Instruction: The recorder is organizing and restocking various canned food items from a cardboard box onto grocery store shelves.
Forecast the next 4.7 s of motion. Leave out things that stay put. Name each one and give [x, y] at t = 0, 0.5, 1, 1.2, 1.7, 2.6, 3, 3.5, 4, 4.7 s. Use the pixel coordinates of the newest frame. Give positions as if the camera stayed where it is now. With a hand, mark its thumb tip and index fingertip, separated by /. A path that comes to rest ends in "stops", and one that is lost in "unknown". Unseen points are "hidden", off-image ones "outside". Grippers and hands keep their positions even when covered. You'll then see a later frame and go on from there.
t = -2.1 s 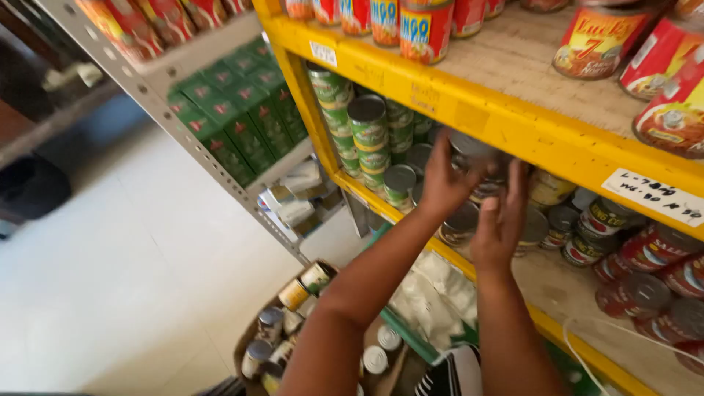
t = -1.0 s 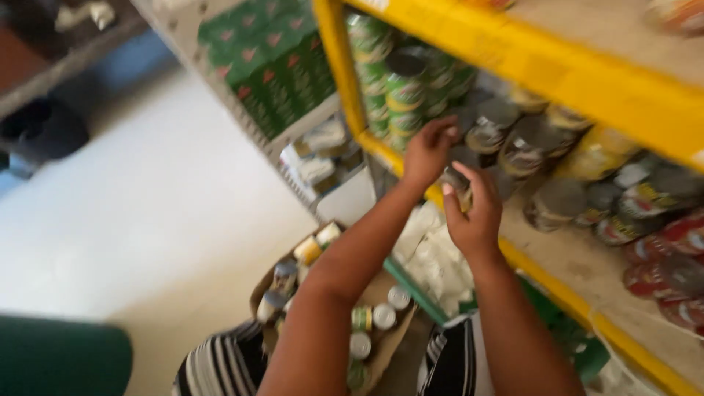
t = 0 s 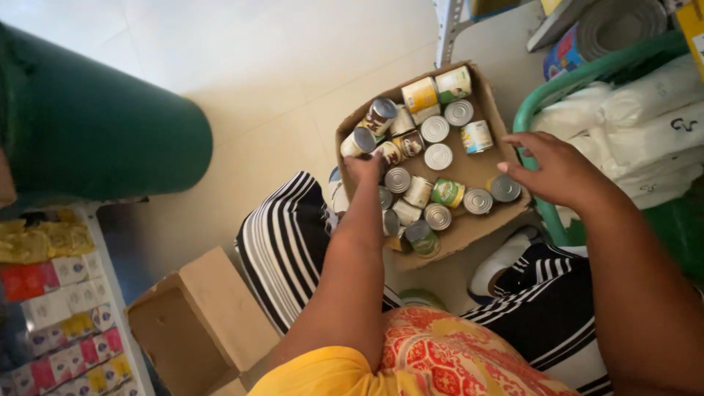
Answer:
brown and cream mocha can: [387, 153] [386, 150] [580, 120] [593, 121] [615, 116] outside outside outside outside outside
brown and yellow chocolate can: [357, 143] [357, 143] [357, 143] [357, 143] [369, 147] [590, 116] [665, 86] outside outside outside
left hand: [381, 152]/[363, 157] [389, 150]/[373, 165] [510, 121]/[527, 122] [396, 119]/[397, 119] [371, 135]/[356, 160] [541, 94]/[574, 107] [634, 110]/[613, 82] outside outside outside
right hand: [503, 169]/[506, 139] [504, 168]/[507, 137] [592, 118]/[565, 90] [600, 111]/[594, 96] [622, 106]/[614, 93] outside outside outside outside outside

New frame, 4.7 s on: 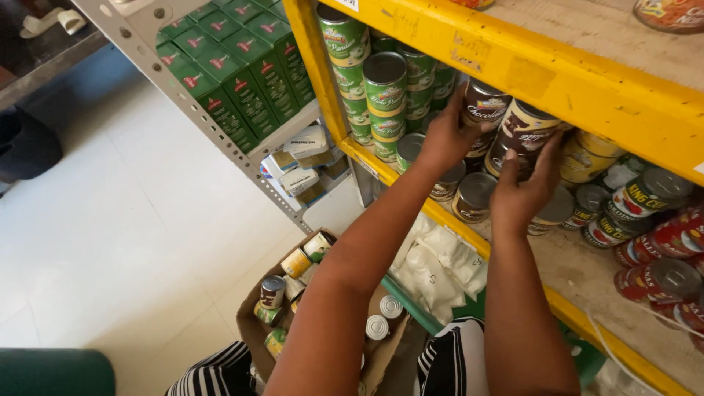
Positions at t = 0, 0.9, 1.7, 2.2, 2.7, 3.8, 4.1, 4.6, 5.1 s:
brown and cream mocha can: [529, 124] [542, 116] hidden hidden hidden hidden hidden hidden [550, 134]
brown and yellow chocolate can: [485, 103] [504, 113] stops
brown and cream mocha can: [271, 291] [271, 291] [271, 291] [273, 284] [273, 282] [371, 237] [378, 236] [378, 220] [514, 197]
brown and yellow chocolate can: [305, 298] [305, 298] [305, 298] [305, 298] [305, 298] [317, 297] [323, 300] [308, 311] [399, 212]
left hand: [486, 125]/[465, 81] [461, 134]/[459, 116] [276, 280]/[277, 282] [278, 289]/[269, 294] [289, 282]/[270, 288] [324, 304]/[309, 295] [320, 304]/[311, 299] [323, 317]/[296, 317] [422, 230]/[389, 202]
right hand: [510, 155]/[559, 132] [518, 154]/[561, 136] [350, 309]/[344, 284] [356, 300]/[355, 275] [352, 304]/[351, 279] [390, 232]/[389, 226] [394, 241]/[401, 221] [376, 241]/[408, 206] [481, 203]/[540, 186]

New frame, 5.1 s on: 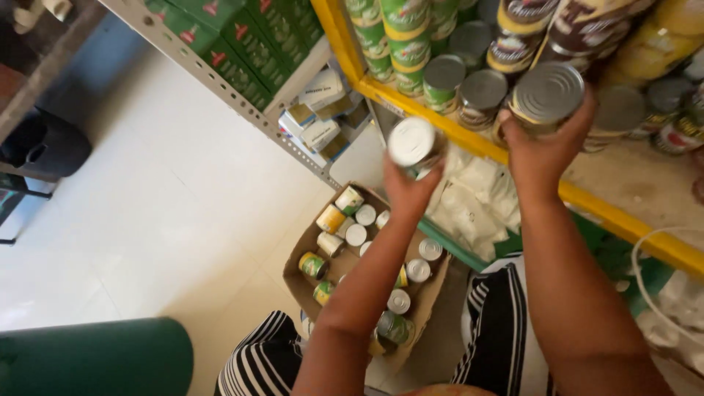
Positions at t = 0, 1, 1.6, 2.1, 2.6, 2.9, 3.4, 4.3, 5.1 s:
brown and cream mocha can: [543, 101] hidden outside hidden hidden hidden hidden hidden hidden
brown and yellow chocolate can: [415, 147] outside outside hidden hidden hidden hidden hidden hidden
brown and cream mocha can: [349, 324] [349, 324] [349, 324] [349, 324] [349, 324] [349, 324] [355, 309] [342, 224] [386, 179]
brown and yellow chocolate can: [417, 271] [417, 271] [417, 271] [417, 271] [417, 271] [417, 271] [417, 271] [417, 271] [420, 256]
left hand: [442, 162]/[403, 138] outside outside [477, 91]/[476, 70] [353, 233]/[353, 229] [335, 257]/[336, 256] [345, 266]/[343, 267] [349, 217]/[359, 213] [431, 267]/[421, 246]
right hand: [505, 120]/[572, 86] outside [596, 13]/outside [502, 109]/[540, 70] [420, 222]/[415, 195] [407, 220]/[406, 194] [410, 207]/[409, 180] [393, 242]/[376, 188] [417, 178]/[420, 167]

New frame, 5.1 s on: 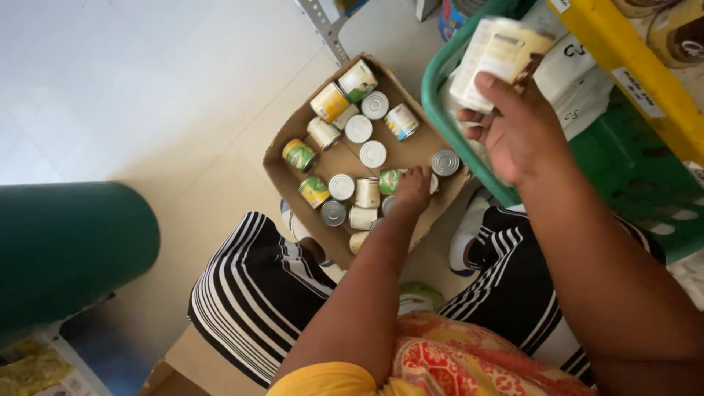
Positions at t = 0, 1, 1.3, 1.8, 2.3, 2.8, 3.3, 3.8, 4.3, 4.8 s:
brown and cream mocha can: [497, 66] [612, 60] [609, 59] [685, 84] outside outside outside outside outside outside
brown and yellow chocolate can: [427, 183] [445, 122] [462, 83] [512, 96] [507, 95] [488, 97] [485, 99] [485, 102] [487, 106] [488, 108]
left hand: [432, 194]/[427, 170] [396, 113]/[429, 102] [421, 94]/[453, 80] [467, 113]/[472, 77] [470, 112]/[469, 79] [457, 115]/[456, 86] [456, 115]/[455, 88] [458, 117]/[454, 94] [461, 120]/[460, 97] [460, 123]/[460, 96]
right hand: [487, 82]/[488, 66] [569, 86]/[606, 34] [578, 89]/[614, 34] [624, 102]/outside outside outside outside outside outside [650, 62]/outside

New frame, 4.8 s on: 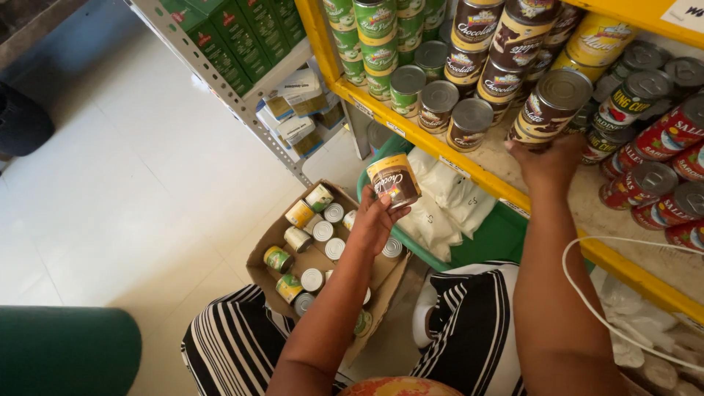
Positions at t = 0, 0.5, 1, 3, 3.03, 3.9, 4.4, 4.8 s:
brown and yellow chocolate can: [394, 183] [398, 178] [441, 145] hidden hidden hidden [504, 155] [504, 155]
green and yellow pandan can: [362, 322] [362, 322] [362, 322] [362, 322] [362, 322] [336, 277] [364, 144] [410, 105]
left hand: [385, 196]/[386, 181] [391, 194]/[388, 176] [437, 164]/[433, 143] [309, 267]/[312, 272] [316, 271]/[317, 276] [355, 277]/[351, 282] [365, 163]/[365, 147] [423, 128]/[387, 102]
right hand: [505, 148]/[540, 133] [519, 138]/[533, 134] [514, 139]/[512, 142] [432, 160]/[439, 139] [416, 172]/[421, 146] [357, 207]/[357, 177] [371, 177]/[384, 142] [405, 146]/[440, 106]

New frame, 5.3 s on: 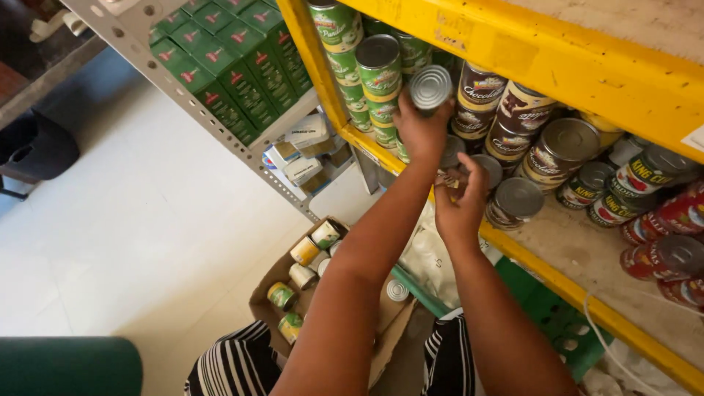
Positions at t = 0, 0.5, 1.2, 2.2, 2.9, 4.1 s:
green and yellow pandan can: [429, 91] [446, 83] hidden hidden hidden [444, 85]
green and yellow pandan can: hidden hidden hidden [353, 308] [343, 248] [385, 179]
left hand: [450, 103]/[401, 87] [453, 114]/[431, 99] [447, 143]/[448, 117] [369, 310]/[363, 303] [345, 248]/[363, 245] [415, 180]/[388, 147]
right hand: [438, 179]/[460, 155] [447, 178]/[464, 158] [433, 191]/[436, 180] [344, 297]/[339, 268] [370, 259]/[371, 225] [406, 193]/[444, 157]

